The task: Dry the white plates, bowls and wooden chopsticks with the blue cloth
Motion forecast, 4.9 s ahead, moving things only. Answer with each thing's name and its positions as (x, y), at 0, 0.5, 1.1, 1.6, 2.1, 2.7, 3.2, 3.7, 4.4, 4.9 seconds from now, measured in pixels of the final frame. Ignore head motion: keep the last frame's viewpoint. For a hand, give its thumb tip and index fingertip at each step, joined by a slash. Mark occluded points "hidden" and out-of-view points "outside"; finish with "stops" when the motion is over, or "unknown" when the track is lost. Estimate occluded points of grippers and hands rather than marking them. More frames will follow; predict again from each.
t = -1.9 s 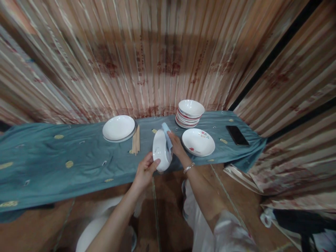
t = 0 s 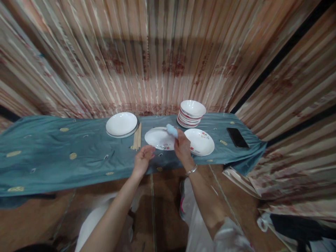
white plate with flower pattern: (160, 139) (173, 139) (200, 141) stops
white shallow dish with dark rim: (121, 123) (121, 123) (121, 123) (121, 123) (121, 123) (121, 123) (121, 123) (120, 124) (122, 127) (134, 133)
light blue cloth: (172, 131) (194, 132) (217, 138) (215, 141) (215, 139) (207, 134) (156, 143) (137, 133) (140, 137) (154, 152)
left hand: (154, 149)/(151, 147) (161, 151)/(158, 146) (187, 144)/(184, 138) (185, 142)/(186, 138) (184, 140)/(185, 137) (181, 142)/(181, 138) (148, 140)/(144, 135) (132, 143)/(127, 140) (123, 139)/(123, 139) (129, 145)/(128, 142)
right hand: (176, 139)/(171, 128) (193, 134)/(189, 135) (219, 141)/(218, 142) (217, 143)/(218, 147) (215, 141)/(217, 144) (207, 136)/(207, 135) (158, 146)/(155, 140) (133, 128)/(138, 134) (137, 129)/(139, 133) (151, 139)/(155, 150)

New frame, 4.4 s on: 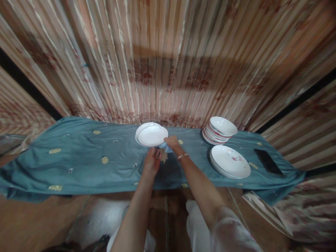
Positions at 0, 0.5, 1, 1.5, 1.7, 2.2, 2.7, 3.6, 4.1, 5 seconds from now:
white shallow dish with dark rim: (153, 136) (169, 144) (184, 158) (185, 157) (187, 157) (189, 162) (184, 161) (192, 160) (190, 165) (190, 164)
light blue cloth: (166, 147) (186, 167) (190, 158) (187, 163) (181, 161) (184, 148) (189, 159) (181, 152) (187, 149) (182, 151)
left hand: (154, 148)/(154, 147) (165, 156)/(162, 152) (178, 163)/(174, 155) (177, 158)/(171, 152) (178, 160)/(171, 153) (184, 165)/(175, 155) (179, 165)/(169, 155) (183, 165)/(175, 154) (186, 169)/(175, 156) (184, 169)/(173, 156)
right hand: (165, 139)/(165, 143) (184, 152)/(186, 164) (193, 158)/(191, 151) (188, 168)/(187, 174) (180, 166)/(177, 166) (186, 149)/(184, 144) (193, 162)/(189, 162) (184, 161)/(180, 150) (189, 147)/(186, 141) (183, 151)/(179, 144)

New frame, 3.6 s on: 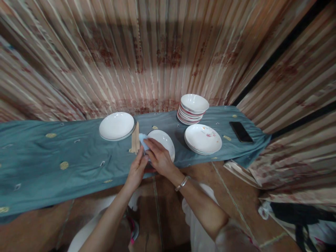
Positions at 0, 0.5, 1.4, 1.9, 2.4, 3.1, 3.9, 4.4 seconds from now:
white shallow dish with dark rim: (160, 148) (158, 153) (158, 153) (160, 154) (158, 154) (157, 154) (152, 151) (152, 149)
light blue cloth: (144, 142) (155, 137) (149, 141) (153, 140) (165, 147) (142, 145) (151, 164) (147, 161)
left hand: (149, 156)/(143, 145) (150, 160)/(143, 146) (148, 160)/(142, 147) (148, 160)/(143, 148) (145, 161)/(139, 149) (145, 161)/(140, 148) (140, 159)/(134, 148) (141, 159)/(134, 147)
right hand: (148, 151)/(143, 140) (157, 134)/(154, 128) (149, 140)/(144, 133) (153, 137)/(150, 132) (168, 140)/(170, 140) (145, 144)/(140, 135) (156, 164)/(147, 163) (155, 165)/(146, 156)

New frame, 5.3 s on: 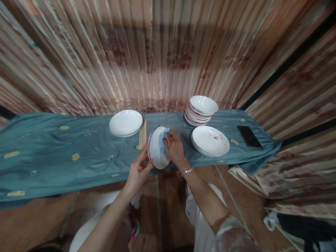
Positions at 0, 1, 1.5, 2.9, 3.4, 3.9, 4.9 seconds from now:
light blue cloth: (164, 139) (151, 154) (165, 140) (162, 137) (169, 147) (170, 157) (153, 154)
right hand: (165, 140)/(164, 136) (156, 162)/(148, 152) (167, 150)/(164, 138) (162, 136)/(161, 127) (173, 144)/(175, 145) (176, 155)/(173, 154) (157, 156)/(149, 144)

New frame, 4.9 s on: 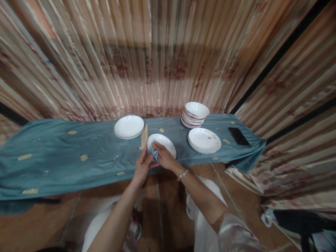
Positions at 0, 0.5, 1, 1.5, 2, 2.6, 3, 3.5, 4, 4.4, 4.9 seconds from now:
white shallow dish with dark rim: (162, 147) (162, 146) (162, 145) (165, 150) (157, 137) (152, 143) (150, 142) (148, 143) (155, 137) (160, 138) (156, 138)
light blue cloth: (155, 153) (166, 156) (174, 147) (173, 137) (143, 141) (157, 132) (159, 135) (155, 142) (152, 142) (163, 134) (166, 137)
left hand: (154, 155)/(146, 146) (154, 150)/(149, 142) (157, 150)/(150, 138) (160, 153)/(158, 152) (146, 145)/(145, 141) (144, 142)/(146, 142) (139, 141)/(143, 140) (137, 143)/(142, 139) (147, 140)/(149, 139) (154, 140)/(155, 141) (151, 139)/(151, 139)
right hand: (158, 155)/(151, 144) (163, 154)/(160, 153) (166, 150)/(164, 147) (174, 137)/(170, 133) (143, 155)/(141, 140) (159, 136)/(160, 126) (163, 135)/(163, 130) (156, 149)/(158, 140) (152, 152)/(155, 137) (163, 139)/(165, 128) (167, 139)/(166, 133)

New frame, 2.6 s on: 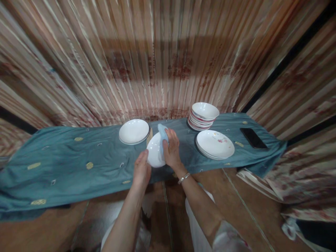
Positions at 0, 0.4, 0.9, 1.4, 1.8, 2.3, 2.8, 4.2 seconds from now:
white shallow dish with dark rim: (158, 150) (156, 148) (154, 149) (161, 143) (166, 144) (162, 144) (159, 146) (173, 147)
light blue cloth: (163, 138) (165, 140) (161, 148) (158, 148) (169, 140) (172, 141) (169, 152) (180, 133)
left hand: (149, 150)/(151, 149) (144, 148)/(148, 146) (142, 150)/(147, 145) (153, 147)/(155, 146) (161, 147)/(161, 148) (157, 146)/(157, 146) (152, 145)/(153, 145) (168, 150)/(168, 151)
right hand: (165, 142)/(166, 130) (169, 140)/(169, 134) (162, 155)/(164, 145) (159, 159)/(161, 144) (170, 145)/(172, 132) (173, 144)/(173, 137) (170, 156)/(171, 147) (182, 135)/(178, 129)

